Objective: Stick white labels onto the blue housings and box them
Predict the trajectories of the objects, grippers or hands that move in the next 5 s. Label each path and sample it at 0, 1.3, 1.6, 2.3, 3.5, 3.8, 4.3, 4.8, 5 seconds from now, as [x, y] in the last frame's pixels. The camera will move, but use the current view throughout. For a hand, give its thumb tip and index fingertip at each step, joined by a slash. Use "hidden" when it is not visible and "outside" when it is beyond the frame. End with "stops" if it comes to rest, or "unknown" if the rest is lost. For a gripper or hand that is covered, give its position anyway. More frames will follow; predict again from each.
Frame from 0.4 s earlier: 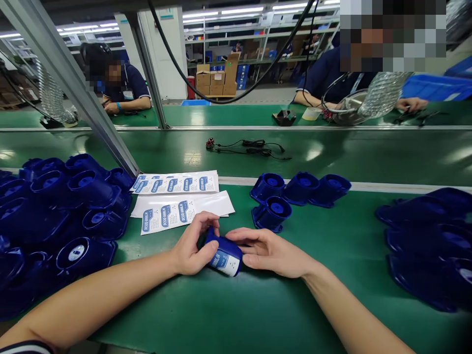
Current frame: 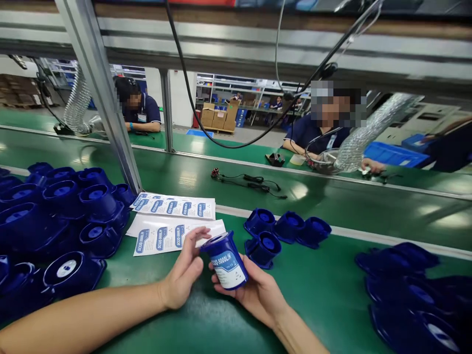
blue plastic housing: [226, 262] [220, 266] [219, 267] [216, 270] [246, 269] [261, 265] [261, 270] stops
white and blue label: [183, 235] [183, 235] [183, 235] [183, 235] [183, 235] [183, 235] [183, 235] [183, 239] [186, 245]
left hand: [197, 258]/[206, 232] [229, 303]/[208, 235] [229, 300]/[210, 236] [220, 295]/[217, 239] [221, 307]/[228, 286] [221, 299]/[226, 264] [219, 300]/[231, 262] [201, 289]/[191, 257] [198, 285]/[183, 254]
right hand: [240, 258]/[218, 251] [232, 260]/[214, 257] [232, 263]/[210, 256] [218, 336]/[209, 261] [248, 268]/[249, 246] [251, 264]/[251, 242] [186, 236]/[184, 232] [182, 234]/[182, 231] [190, 241]/[190, 242]

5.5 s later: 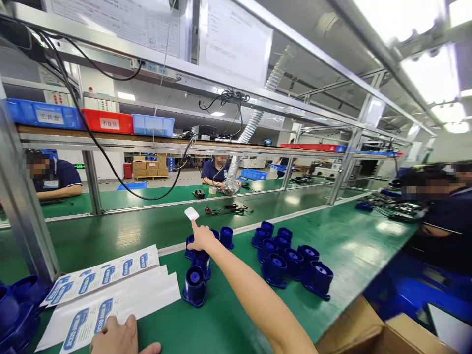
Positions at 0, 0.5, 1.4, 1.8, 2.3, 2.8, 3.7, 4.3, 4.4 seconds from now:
blue plastic housing: [192, 247] [190, 238] [161, 300] [164, 312] [168, 318] [154, 302] [161, 314] [152, 305] [153, 306]
white and blue label: [192, 213] [195, 221] [173, 244] [180, 239] [181, 241] [167, 277] [177, 258] [182, 268] [183, 277]
right hand: [186, 236]/[189, 228] [196, 226]/[196, 227] [181, 277]/[181, 258] [178, 287]/[188, 253] [169, 297]/[185, 252] [169, 311]/[178, 273] [164, 318]/[182, 262] [181, 276]/[187, 260] [177, 280]/[183, 280]

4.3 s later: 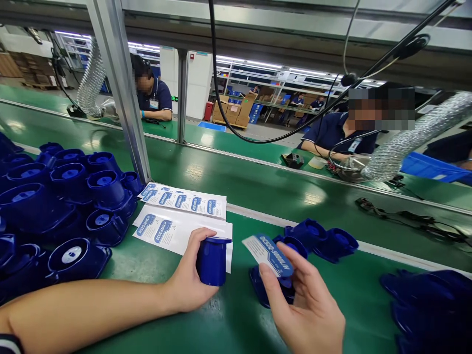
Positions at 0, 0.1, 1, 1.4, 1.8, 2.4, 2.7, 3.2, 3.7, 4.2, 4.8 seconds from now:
white and blue label: [268, 256] [269, 272] [234, 278] stops
left hand: [220, 279]/[217, 235] [220, 282]/[219, 236] [222, 290]/[222, 241] [222, 289]/[223, 242] [221, 289]/[223, 241] [221, 290]/[224, 242] [220, 290]/[224, 243] [220, 290]/[225, 243] [219, 291]/[225, 243] [221, 288]/[221, 241] [221, 290]/[224, 245]
right hand: [264, 266]/[276, 247] [259, 270]/[263, 270] [228, 270]/[234, 283] [227, 272]/[233, 283] [226, 271]/[233, 282] [226, 271]/[234, 283] [226, 271]/[233, 283] [226, 271]/[234, 285] [225, 271]/[234, 284] [230, 271]/[241, 289] [227, 272]/[236, 287]

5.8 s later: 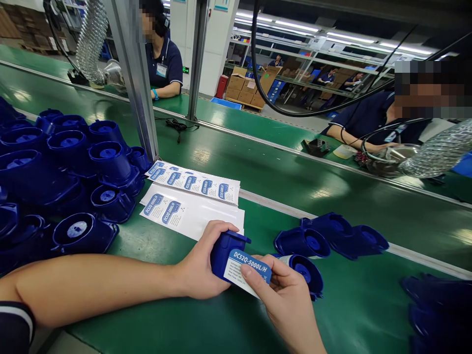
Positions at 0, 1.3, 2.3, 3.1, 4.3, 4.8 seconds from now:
blue plastic housing: [228, 255] [228, 255] [228, 255] [227, 254] [228, 248] [233, 238]
white and blue label: [248, 272] [248, 271] [247, 271] [243, 265] [245, 265] [245, 239]
right hand: [241, 264]/[247, 275] [240, 263]/[248, 276] [240, 262]/[248, 276] [239, 260]/[253, 243] [221, 273]/[237, 255] [223, 287]/[238, 229]

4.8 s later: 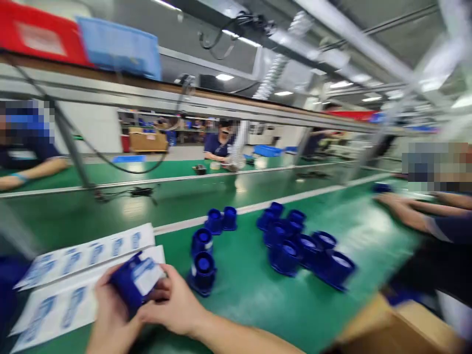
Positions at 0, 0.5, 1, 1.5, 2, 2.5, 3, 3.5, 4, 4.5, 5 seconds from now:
blue plastic housing: [136, 282] [141, 281] [142, 315] [145, 324] [147, 333] [146, 335] [147, 335] [147, 331] [142, 340] stops
white and blue label: [147, 275] [151, 278] [148, 310] [151, 318] [153, 327] [153, 330] [153, 332] [153, 327] [149, 345] [148, 340] [147, 339]
left hand: [157, 301]/[127, 269] [140, 308]/[133, 263] [134, 351]/[137, 300] [140, 349]/[142, 290] [146, 353]/[149, 292] [151, 352]/[152, 300] [154, 348]/[153, 300] [153, 343]/[148, 295] [145, 322]/[148, 293] [136, 312]/[133, 279] [135, 316]/[135, 284]
right hand: [127, 336]/[146, 270] [144, 307]/[146, 274] [155, 330]/[150, 293] [150, 343]/[147, 301] [154, 349]/[154, 306] [153, 353]/[154, 311] [154, 353]/[156, 313] [154, 346]/[153, 312] [150, 329]/[157, 327] outside/[140, 320] outside/[150, 332]

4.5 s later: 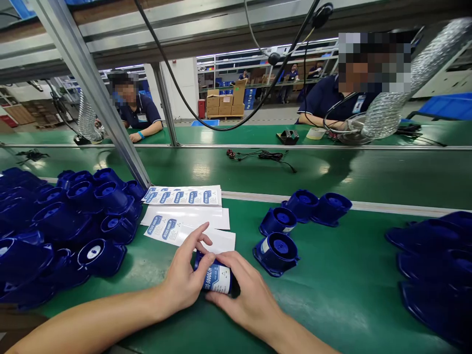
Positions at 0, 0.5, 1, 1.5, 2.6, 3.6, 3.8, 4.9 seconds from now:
blue plastic housing: [214, 274] [213, 275] [212, 280] [212, 278] [214, 289] [215, 266] [213, 264] [214, 262]
white and blue label: [218, 278] [217, 278] [216, 288] [215, 282] [217, 298] [211, 274] [208, 272] [208, 272]
left hand: [210, 253]/[209, 226] [208, 255]/[211, 232] [210, 267]/[213, 243] [199, 258]/[211, 235] [204, 278]/[213, 245] [209, 258]/[214, 238] [212, 258]/[212, 238] [217, 262]/[212, 233]
right hand: [210, 297]/[211, 259] [207, 294]/[219, 273] [209, 270]/[223, 278] [206, 292]/[206, 267] [224, 289]/[218, 273] [223, 266]/[221, 233] [219, 264]/[221, 234] [219, 263]/[219, 237]

